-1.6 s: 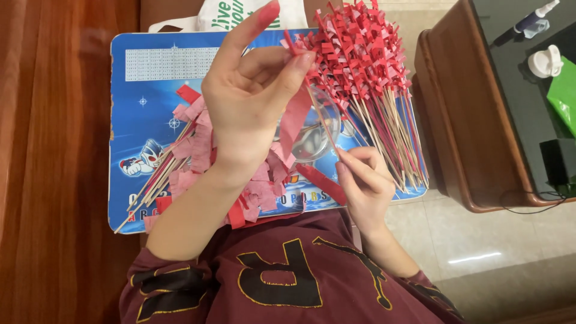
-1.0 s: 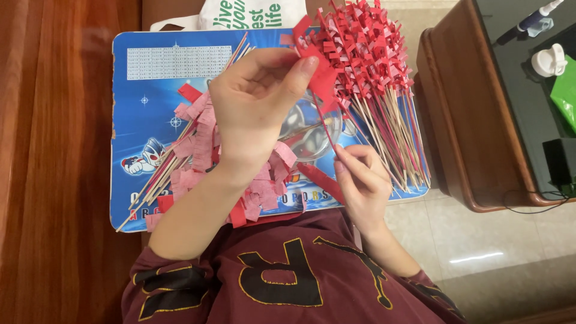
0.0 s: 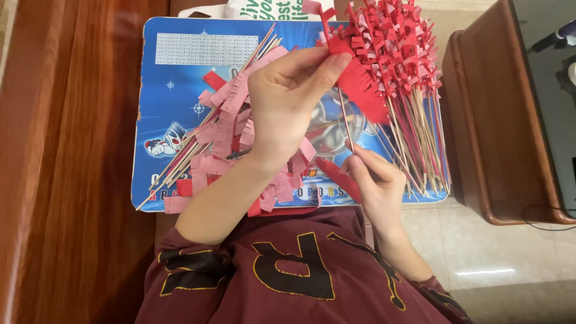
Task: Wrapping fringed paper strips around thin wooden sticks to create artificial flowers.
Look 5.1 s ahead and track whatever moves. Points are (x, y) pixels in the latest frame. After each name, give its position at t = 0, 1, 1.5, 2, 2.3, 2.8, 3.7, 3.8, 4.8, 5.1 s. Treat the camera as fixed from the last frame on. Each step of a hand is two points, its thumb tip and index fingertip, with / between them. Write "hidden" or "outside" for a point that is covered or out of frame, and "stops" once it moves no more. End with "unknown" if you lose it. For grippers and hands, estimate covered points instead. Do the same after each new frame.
wooden stick wrapped in red paper fringe: (340, 95) (350, 90) (354, 83) (348, 83) (347, 77) (340, 76) (330, 76) (330, 76) (342, 82) (340, 82)
red and pink fringed paper strip: (360, 88) (334, 110) (340, 116) (342, 118) (345, 112) (341, 112) (338, 121) (338, 118) (346, 122) (346, 120)
left hand: (339, 66)/(337, 50) (341, 71)/(332, 35) (353, 85)/(342, 43) (352, 89)/(338, 46) (357, 95)/(344, 45) (350, 99)/(339, 52) (346, 109)/(341, 72) (345, 106)/(341, 70) (348, 113)/(341, 80) (348, 114)/(341, 82)
right hand: (350, 162)/(349, 145) (361, 156)/(357, 147) (360, 156)/(362, 150) (363, 155)/(365, 147) (366, 152)/(363, 145) (359, 153)/(356, 146) (355, 153)/(352, 143) (358, 152)/(352, 143) (356, 150)/(360, 139) (360, 147)/(358, 138)

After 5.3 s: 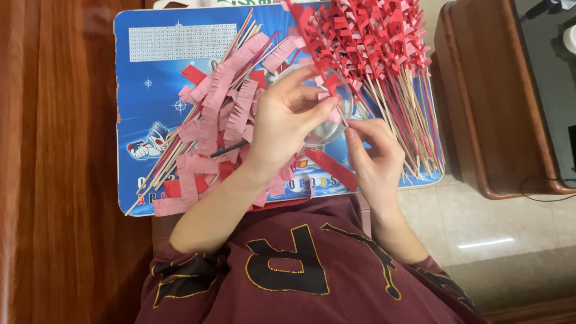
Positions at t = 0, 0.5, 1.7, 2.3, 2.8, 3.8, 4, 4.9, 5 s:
wooden stick wrapped in red paper fringe: (320, 67) (258, 80) (294, 63) (298, 63) (297, 61) (305, 61) (307, 58) (312, 58) (314, 58)
red and pink fringed paper strip: (332, 108) (263, 95) (299, 92) (300, 88) (306, 81) (321, 81) (322, 78) hidden hidden
left hand: (331, 101)/(320, 67) (258, 80)/(218, 36) (300, 76)/(274, 40) (298, 72)/(274, 28) (303, 78)/(290, 41) (320, 92)/(314, 64) (319, 92)/(324, 81) (318, 94)/(324, 86) (320, 94)/(326, 86)
right hand: (348, 133)/(348, 122) (335, 98)/(329, 69) (332, 114)/(322, 79) (331, 112)/(325, 104) (328, 109)/(332, 99) (325, 114)/(328, 103) (327, 113)/(329, 100) (328, 115)/(327, 107) (327, 115)/(326, 108)

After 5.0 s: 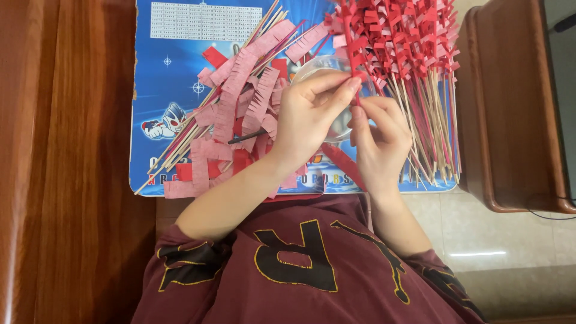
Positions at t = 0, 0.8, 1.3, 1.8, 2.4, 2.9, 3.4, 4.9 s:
wooden stick wrapped in red paper fringe: (349, 50) (351, 50) (354, 49) (362, 47) (374, 46) (432, 58) (409, 60) hidden
left hand: (352, 87)/(358, 80) (353, 87)/(359, 78) (355, 89)/(359, 82) (356, 89)/(362, 82) (362, 95)/(360, 85) (339, 111)/(338, 87) (268, 88)/(265, 67) (175, 77)/(174, 68)
right hand: (355, 111)/(354, 103) (349, 113)/(356, 104) (351, 109)/(364, 107) (356, 116)/(355, 111) (346, 122)/(352, 117) (428, 106)/(431, 103) (405, 102)/(411, 95) (420, 99)/(415, 95)

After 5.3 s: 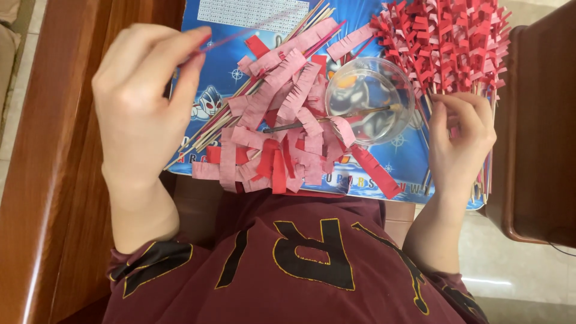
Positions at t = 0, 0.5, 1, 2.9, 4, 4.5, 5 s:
thin bare wooden stick: (252, 30) (491, 141) (464, 114) (449, 93) (501, 117) (490, 130) (363, 115)
red fringed paper strip with pink back: (375, 171) (375, 171) (377, 172) hidden hidden (227, 38) (199, 23)
left hand: (195, 55)/(197, 38) (307, 116)/(315, 84) (358, 201)/(367, 191) (250, 31)/(230, 22) unknown
right hand: (439, 105)/(435, 100) (463, 121)/(444, 114) (424, 95)/(418, 96) (471, 85)/(454, 96) (430, 90)/(431, 79) (445, 98)/(437, 98) (363, 99)/(355, 68)

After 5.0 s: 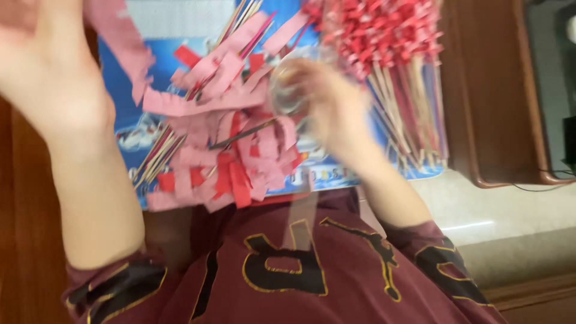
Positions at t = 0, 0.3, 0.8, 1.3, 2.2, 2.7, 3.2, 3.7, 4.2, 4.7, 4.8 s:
thin bare wooden stick: (315, 108) (214, 90) (215, 71) (229, 87) (223, 91) (223, 88) (234, 31) (225, 75) (227, 60) (241, 45) (253, 62)
red fringed paper strip with pink back: (121, 40) (139, 4) (129, 12) (144, 64) (161, 122) (159, 121) (173, 137) (186, 144) (184, 140) (183, 137) (180, 133)
pink fringed paper strip with red back: (203, 102) (203, 102) (201, 98) (200, 96) (206, 93) (206, 91) (212, 89) (217, 87) (222, 89) (232, 85) (238, 81)
left hand: outside/(76, 17) outside outside unknown
right hand: (312, 92)/(297, 62) (196, 109)/(194, 53) (201, 93)/(197, 73) (213, 74)/(213, 58) (212, 66)/(205, 55) (209, 61)/(209, 53) (211, 66)/(197, 45) (204, 82)/(198, 65) (215, 63)/(220, 52) (230, 54)/(225, 36) (231, 51)/(228, 37)

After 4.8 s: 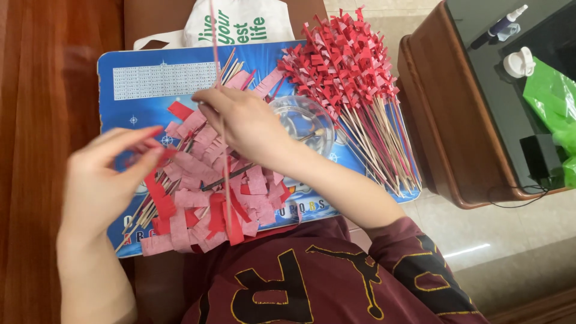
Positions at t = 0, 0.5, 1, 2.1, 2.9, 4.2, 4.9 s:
thin bare wooden stick: (221, 117) (310, 141) (285, 149) (329, 144) (403, 127) (327, 125) (326, 138)
red fringed paper strip with pink back: (157, 189) (130, 164) stops
pink fringed paper strip with red back: (207, 137) (219, 128) (233, 119) (282, 137) (256, 119) (304, 81) (311, 90)
left hand: (162, 157)/(162, 130) (241, 160)/(246, 144) (261, 174)/(261, 158) (242, 127)/(274, 152) (230, 98)/(234, 86) (284, 75)/(297, 61) (294, 93)/(299, 72)
right hand: (200, 111)/(197, 99) (242, 120)/(215, 124) (246, 125)/(235, 96) (295, 147)/(290, 128) (376, 169)/(353, 133) (336, 172)/(338, 140) (337, 175)/(338, 145)

